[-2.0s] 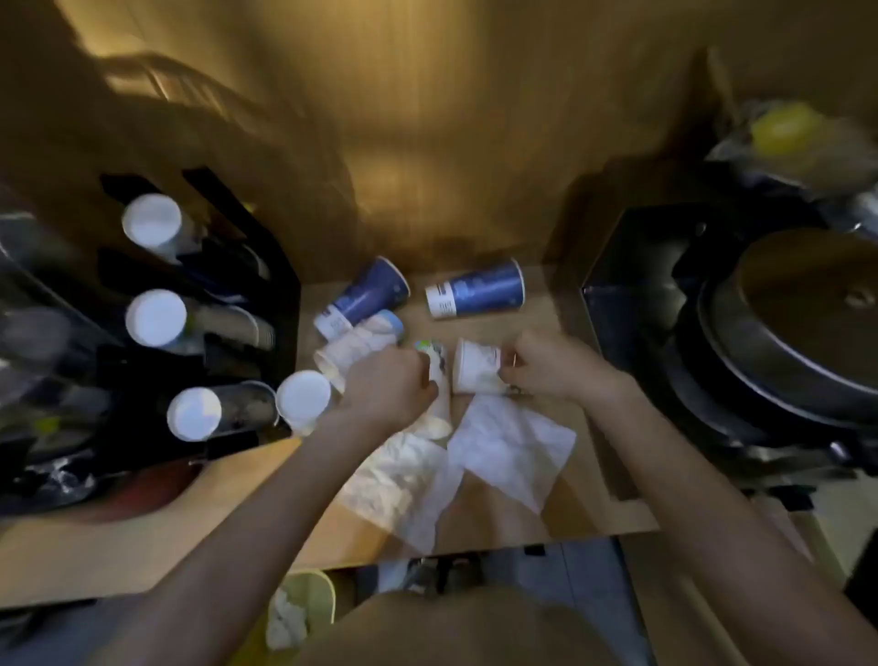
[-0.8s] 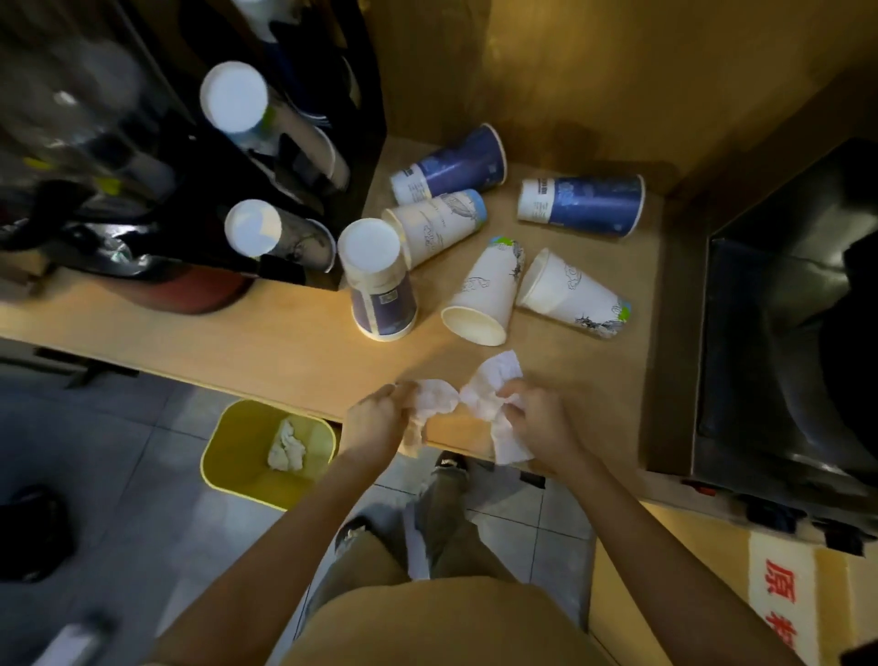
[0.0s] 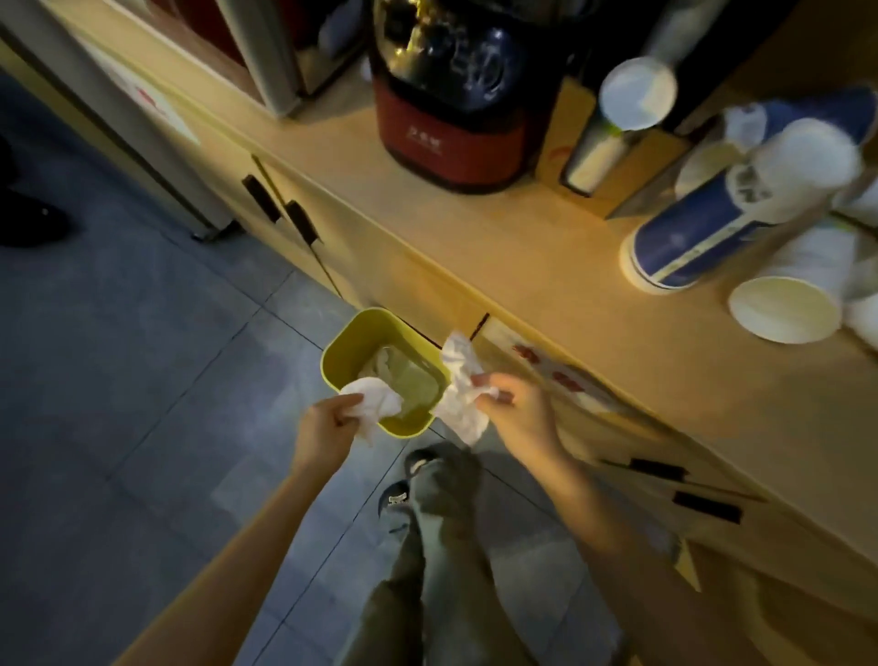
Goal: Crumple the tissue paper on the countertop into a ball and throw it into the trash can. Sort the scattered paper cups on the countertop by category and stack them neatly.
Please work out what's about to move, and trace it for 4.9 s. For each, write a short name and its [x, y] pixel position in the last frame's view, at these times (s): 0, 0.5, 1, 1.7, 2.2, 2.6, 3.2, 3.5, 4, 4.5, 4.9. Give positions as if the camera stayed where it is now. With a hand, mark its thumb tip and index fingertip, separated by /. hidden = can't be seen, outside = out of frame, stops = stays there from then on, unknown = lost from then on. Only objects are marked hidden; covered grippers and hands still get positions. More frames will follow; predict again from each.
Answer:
white tissue paper: [373, 402] [387, 383] [390, 386] [396, 393] hidden hidden hidden hidden hidden hidden hidden
white tissue paper: [461, 390] [415, 382] [411, 387] [411, 377] hidden hidden hidden hidden hidden hidden hidden
white paper cup: [803, 284] [803, 284] [803, 284] [803, 284] [803, 284] [803, 284] [791, 269] [856, 263] [872, 270] [860, 280] outside
white paper cup: [864, 309] [864, 309] [864, 309] [864, 309] [864, 309] [864, 309] [870, 325] [876, 321] outside outside outside
left hand: [347, 419]/[358, 398] [377, 390]/[383, 381] [401, 399]/[402, 395] [404, 335]/[397, 357] [798, 222]/[765, 249] outside/[874, 241] [845, 326]/[787, 249] outside outside outside outside
right hand: [482, 401]/[468, 385] [424, 387]/[422, 387] [418, 395]/[419, 395] [426, 316]/[431, 334] outside outside [872, 354]/outside outside outside outside outside

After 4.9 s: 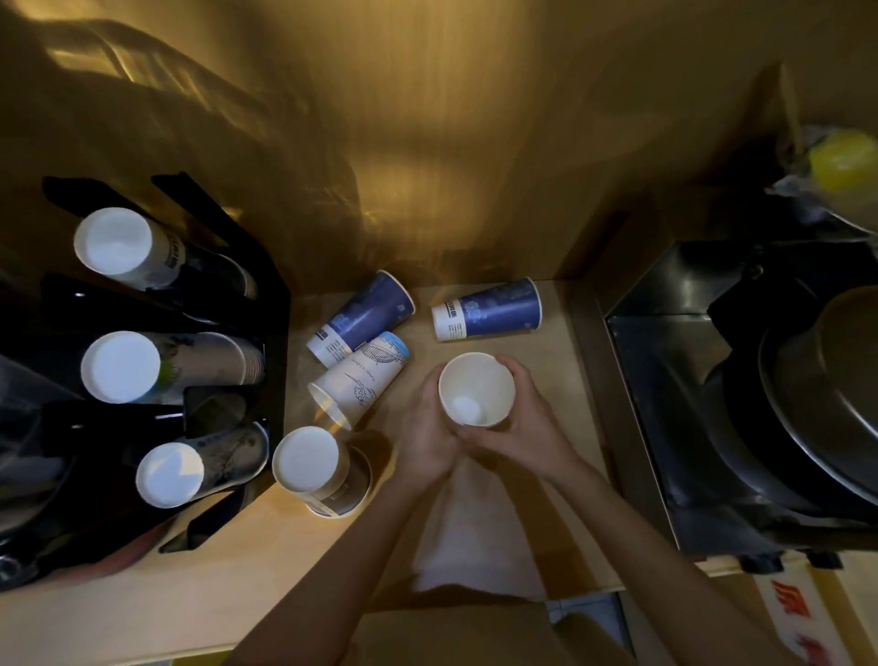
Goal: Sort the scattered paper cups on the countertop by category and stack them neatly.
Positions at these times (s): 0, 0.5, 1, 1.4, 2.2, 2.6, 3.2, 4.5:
white paper cup: [469, 427] [440, 417] [451, 397] [434, 412] [425, 408] [441, 402] [563, 406] [581, 398]
white paper cup: [476, 391] [442, 388] [451, 373] [437, 390] hidden hidden hidden hidden
white paper cup with blue base: [358, 380] [358, 380] [368, 379] [324, 338] [441, 367] [445, 376] [576, 386] [589, 388]
blue paper cup: [362, 317] [362, 317] [362, 317] [362, 317] [362, 317] [362, 317] [362, 317] [380, 337]
left hand: [487, 413]/[467, 364] [466, 410]/[409, 358] [442, 424]/[418, 399] [460, 409]/[410, 364] [466, 415]/[416, 354] [473, 414]/[420, 355] [600, 430]/[559, 355] [416, 343]/[380, 306]
right hand: [456, 434]/[490, 356] [384, 344]/[377, 332] [353, 411]/[312, 384] [330, 367]/[314, 294] [424, 404]/[464, 328] [452, 382]/[465, 346] [611, 397]/[608, 363] [486, 277]/[491, 303]

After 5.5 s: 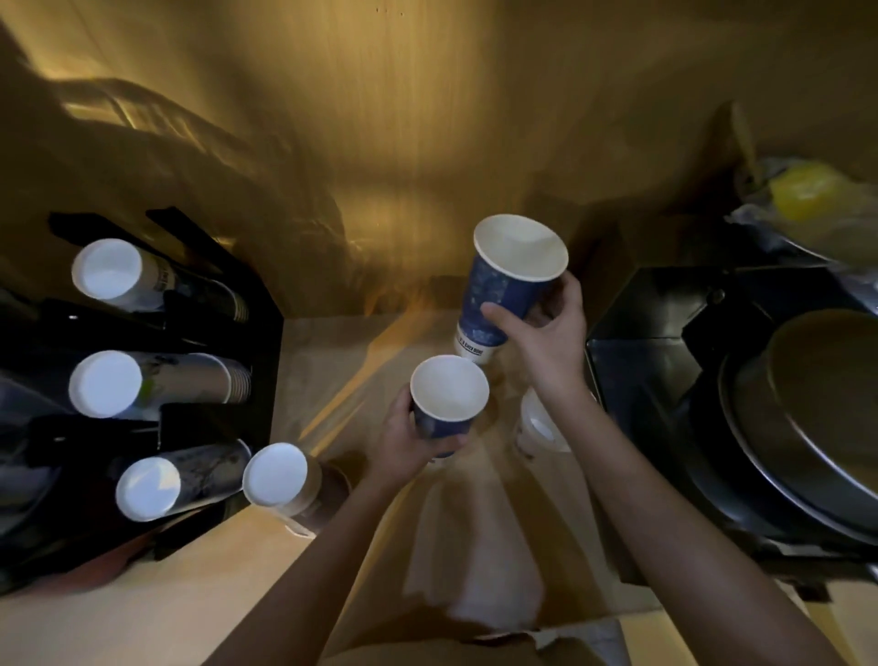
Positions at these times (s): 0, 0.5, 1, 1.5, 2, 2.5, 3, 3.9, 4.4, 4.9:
blue paper cup: [446, 408] [429, 443] [434, 456] [436, 457] [449, 435] stops
blue paper cup: [508, 286] [449, 393] [441, 424] [444, 422] [441, 430] [441, 430] [441, 430] [441, 430] [441, 430] hidden
blue paper cup with QR code: [295, 488] [295, 488] [295, 488] [295, 488] [295, 488] [282, 496] [332, 414] [386, 330] [426, 375] [436, 449]
white paper cup with dark print: hidden hidden hidden hidden hidden hidden hidden [320, 191] [450, 351] [534, 381]
left hand: [467, 440]/[429, 378] [466, 470]/[420, 411] [463, 473]/[418, 416] [458, 491]/[406, 419] [297, 526]/[302, 518] [312, 559]/[273, 509] [312, 490]/[297, 456] [442, 312]/[346, 200] [489, 407]/[429, 293] [508, 452]/[464, 332]
right hand: [482, 308]/[543, 262] [438, 442]/[494, 343] [446, 464]/[475, 392] [488, 421]/[476, 421] [335, 438]/[322, 410] [247, 510]/[255, 437] [311, 384]/[318, 338] [437, 329]/[409, 333] [420, 337]/[468, 270] [520, 312]/[551, 266]

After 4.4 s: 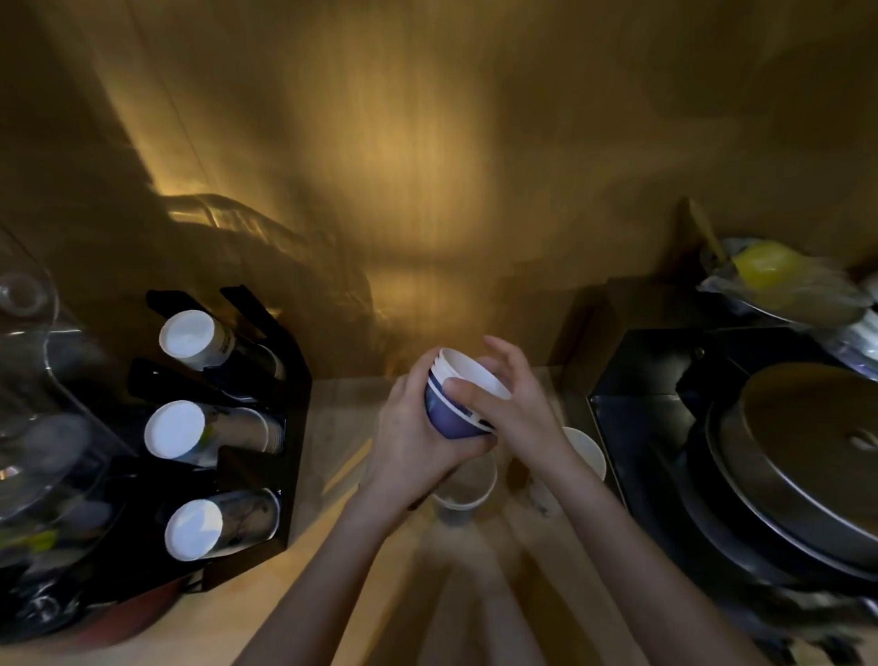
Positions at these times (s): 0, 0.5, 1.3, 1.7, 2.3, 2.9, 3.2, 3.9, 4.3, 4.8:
blue paper cup with QR code: [446, 419] [456, 485] [459, 524] [458, 524] [461, 535] [448, 527] [449, 529] [464, 531] [464, 537] [453, 564]
white paper cup with dark print: [469, 376] [525, 394] [570, 455] [567, 465] [567, 465] [567, 465] [567, 465] hidden hidden hidden
white paper cup with blue base: hidden [486, 428] [484, 441] [484, 444] [504, 412] [628, 378] [595, 440] [579, 457] stops
blue paper cup with white seam: hidden hidden hidden hidden hidden [455, 427] [448, 436] [474, 437] [464, 431] [477, 399]
left hand: [501, 444]/[448, 349] [518, 481]/[478, 382] [513, 497]/[474, 436] [511, 501]/[477, 433] [495, 495]/[489, 436] [480, 468]/[464, 430] [466, 460]/[451, 435] [508, 485]/[486, 443] [494, 484]/[477, 437] [482, 510]/[470, 464]
right hand: [442, 383]/[479, 331] [522, 362]/[547, 327] [536, 462]/[586, 410] [549, 426]/[569, 397] [505, 380]/[513, 346] [655, 353]/[698, 320] [565, 439]/[630, 402] [489, 430]/[493, 402] [459, 432]/[468, 378] [495, 340]/[497, 316]

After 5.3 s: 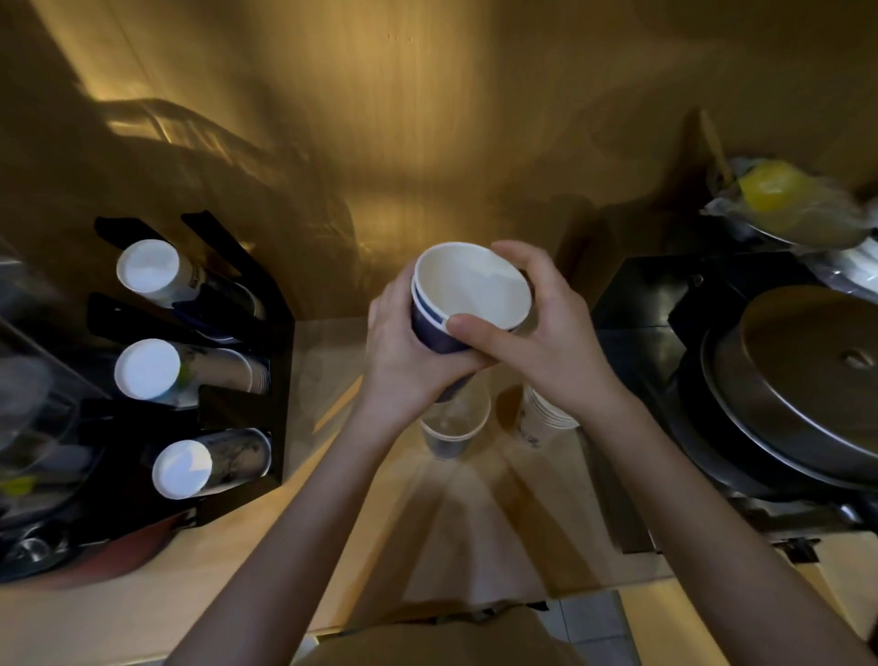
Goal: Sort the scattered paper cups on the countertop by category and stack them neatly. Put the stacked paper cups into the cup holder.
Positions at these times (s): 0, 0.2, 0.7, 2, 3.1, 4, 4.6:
white paper cup: [543, 417] [543, 417] [543, 417] [543, 417] [543, 417] [543, 417] [581, 400]
blue paper cup: [453, 423] [453, 423] hidden [71, 128] [171, 272] [190, 282] [190, 282]
blue paper cup with QR code: [443, 336] [441, 369] [456, 423] hidden hidden hidden hidden
blue paper cup with white seam: [471, 288] [469, 330] [458, 397] hidden hidden hidden hidden
left hand: [504, 351]/[441, 261] [498, 389]/[452, 302] [482, 450]/[440, 367] [37, 172]/outside [170, 261]/[102, 232] [459, 369]/[470, 314] [576, 435]/[543, 370]
right hand: [448, 319]/[489, 243] [446, 360]/[485, 291] [437, 430]/[475, 363] [104, 265]/[142, 160] [156, 300]/[177, 250] [538, 361]/[546, 325] [573, 421]/[577, 404]

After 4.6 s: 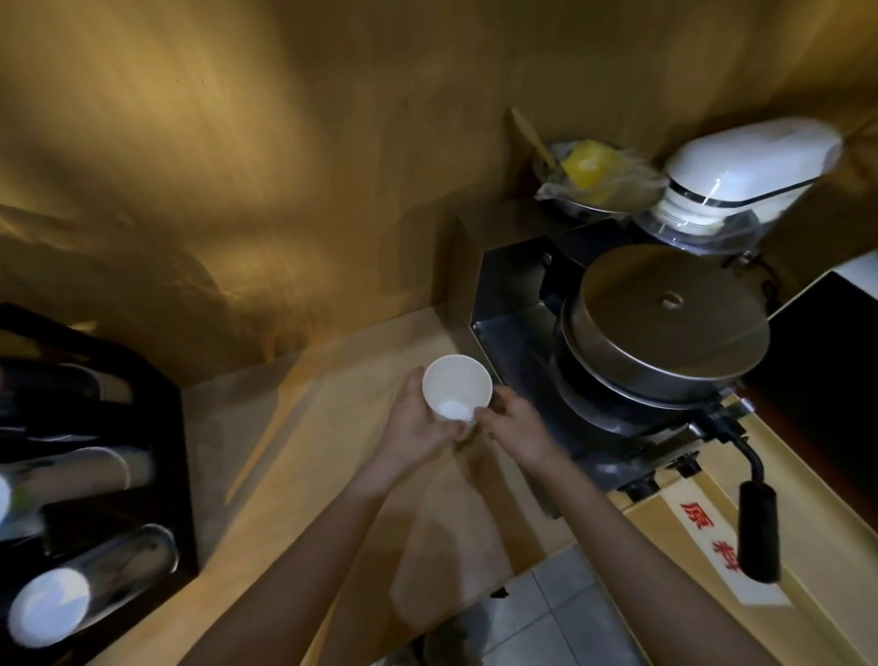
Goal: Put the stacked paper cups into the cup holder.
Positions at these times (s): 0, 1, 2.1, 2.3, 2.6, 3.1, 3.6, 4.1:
white paper cup: [457, 401] [226, 376] outside outside outside outside [4, 634] outside
white paper cup with blue base: [457, 386] [273, 430] hidden hidden hidden hidden hidden hidden
left hand: [475, 429]/[437, 374] [242, 391]/[298, 386] [16, 652]/outside [19, 657]/outside [67, 644]/outside outside outside/[27, 656] outside
right hand: [474, 415]/[477, 397] [344, 398]/[325, 375] outside outside outside outside [65, 654]/[54, 592] outside

